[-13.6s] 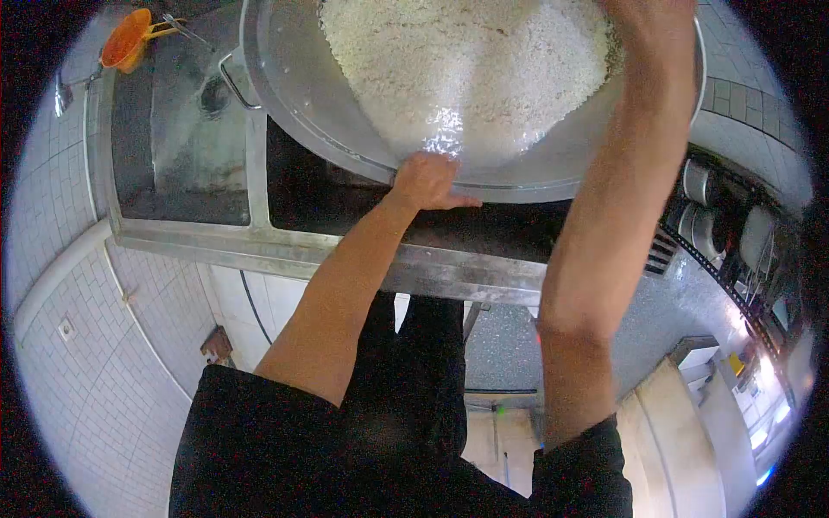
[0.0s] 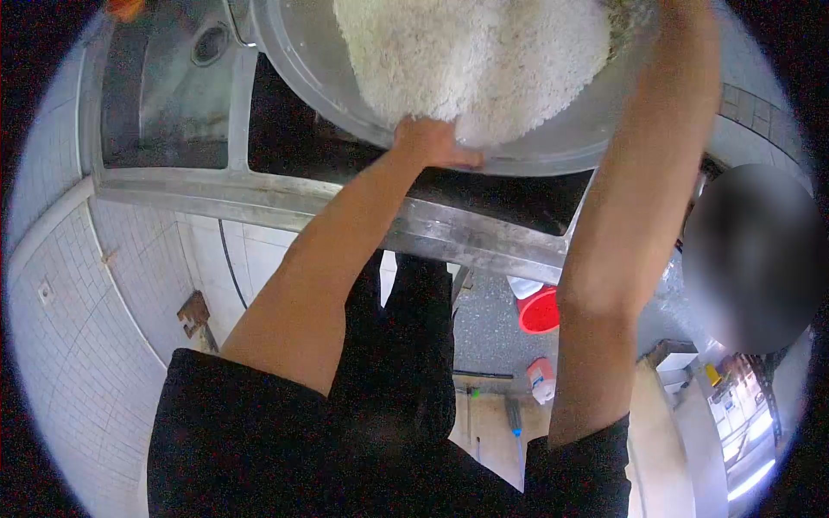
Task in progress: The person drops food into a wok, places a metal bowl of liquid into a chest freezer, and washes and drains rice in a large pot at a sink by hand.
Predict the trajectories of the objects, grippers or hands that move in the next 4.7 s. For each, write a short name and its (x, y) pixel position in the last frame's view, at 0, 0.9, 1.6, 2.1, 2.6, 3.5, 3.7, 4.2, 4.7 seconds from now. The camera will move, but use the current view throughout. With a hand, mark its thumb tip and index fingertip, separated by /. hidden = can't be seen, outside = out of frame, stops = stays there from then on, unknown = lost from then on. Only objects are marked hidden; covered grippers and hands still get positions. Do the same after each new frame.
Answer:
left hand: (479, 165)/(450, 117) (492, 212)/(441, 172) unknown

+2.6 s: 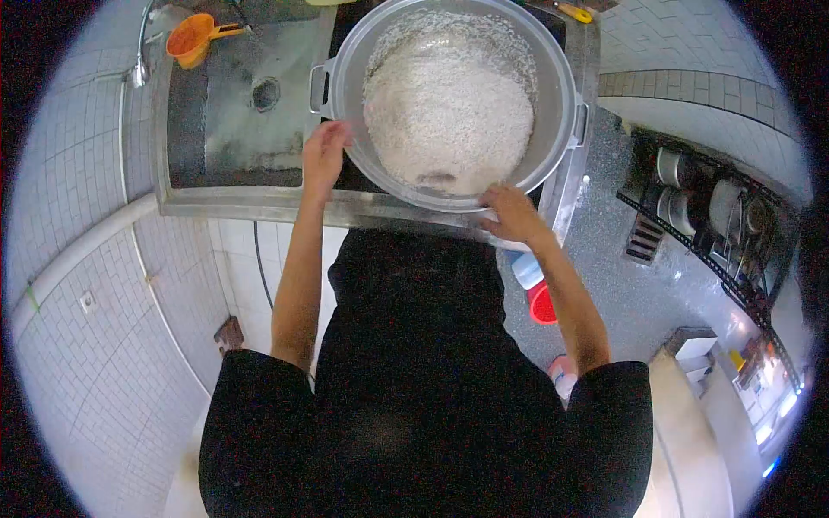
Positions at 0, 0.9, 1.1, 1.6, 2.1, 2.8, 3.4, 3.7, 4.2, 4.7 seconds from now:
left hand: (347, 128)/(350, 124) (377, 130)/(410, 134) (439, 109)/(456, 107) (341, 169)/(333, 170) (379, 175)/(353, 157) (379, 172)/(361, 155) stops
right hand: (478, 218)/(480, 203) (481, 93)/(458, 94) (542, 119)/(523, 116) (333, 82)/(346, 77) (443, 184)/(449, 188) (445, 60)/(446, 56) (409, 130)/(419, 124) (453, 191)/(451, 182) (469, 103)/(467, 91) (418, 106)/(412, 92)

